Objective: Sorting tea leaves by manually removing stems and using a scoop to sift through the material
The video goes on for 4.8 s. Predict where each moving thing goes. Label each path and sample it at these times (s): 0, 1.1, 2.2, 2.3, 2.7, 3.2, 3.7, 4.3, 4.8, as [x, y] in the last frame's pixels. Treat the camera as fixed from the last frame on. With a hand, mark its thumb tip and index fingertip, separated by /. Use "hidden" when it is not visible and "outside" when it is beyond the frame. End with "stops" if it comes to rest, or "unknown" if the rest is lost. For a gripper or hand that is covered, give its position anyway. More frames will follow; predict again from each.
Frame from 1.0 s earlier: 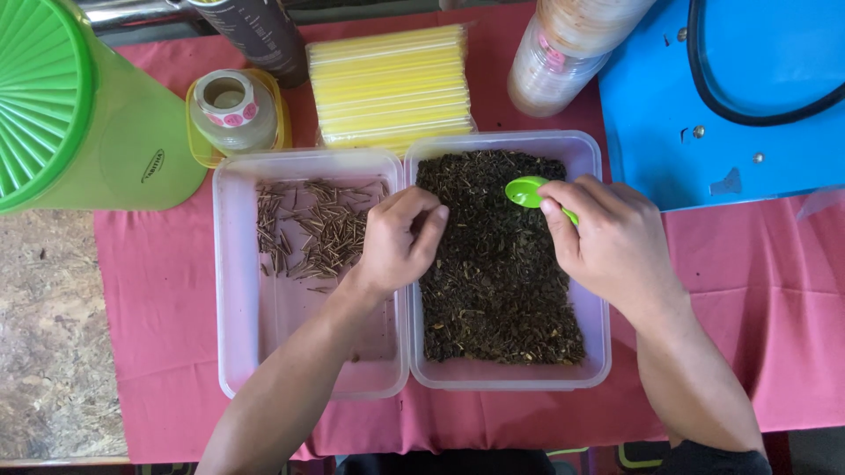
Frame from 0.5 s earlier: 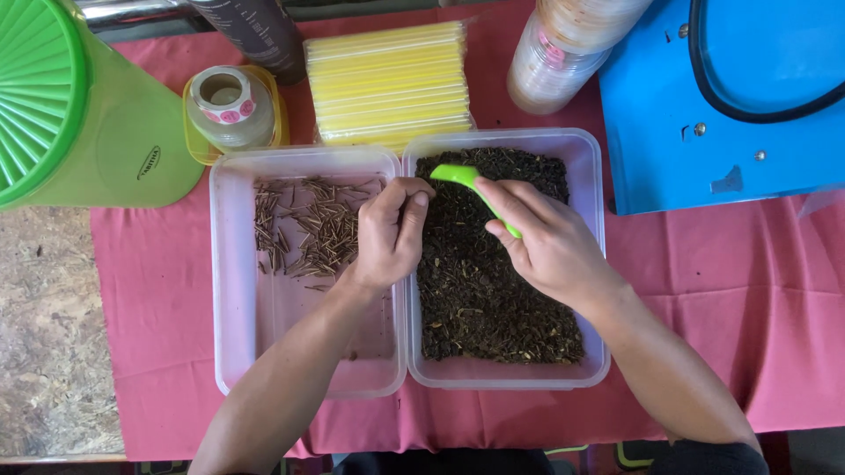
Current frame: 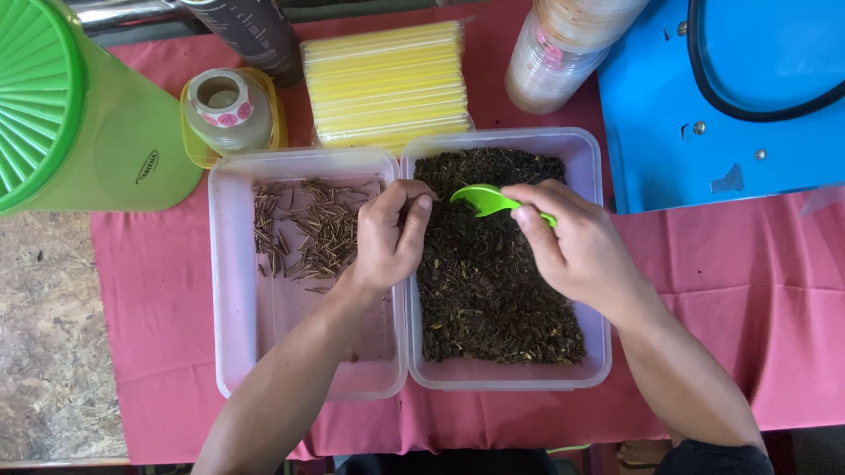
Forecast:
green plastic scoop: [502, 202] [510, 204] [509, 205] [509, 204] [520, 199] [550, 209] [529, 216] [540, 207] [527, 212]
left hand: [421, 193]/[435, 195] [454, 217]/[462, 203] [461, 221]/[464, 214] [461, 221]/[463, 216] [458, 216]/[458, 215] [457, 213]/[448, 216] [449, 214]/[450, 216] [447, 216]/[443, 223] [460, 220]/[460, 222]
right hand: [524, 205]/[502, 191] [541, 197]/[518, 197] [546, 194]/[520, 200] [546, 194]/[521, 198] [546, 193]/[526, 189] [564, 206]/[561, 204] [538, 207]/[534, 214] [564, 188]/[550, 201] [564, 189]/[540, 197]

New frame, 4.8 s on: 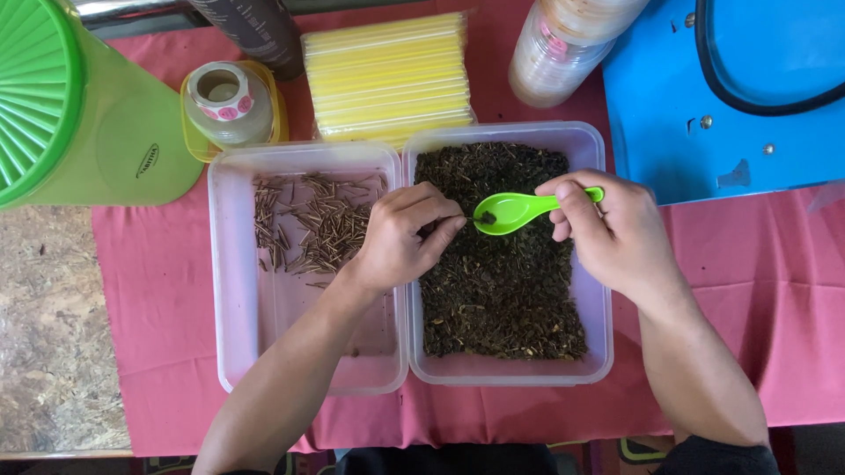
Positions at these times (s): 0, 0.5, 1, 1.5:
left hand: [462, 215]/[462, 218] [466, 222]/[464, 222] [470, 234]/[470, 218] [471, 235]/[472, 232]

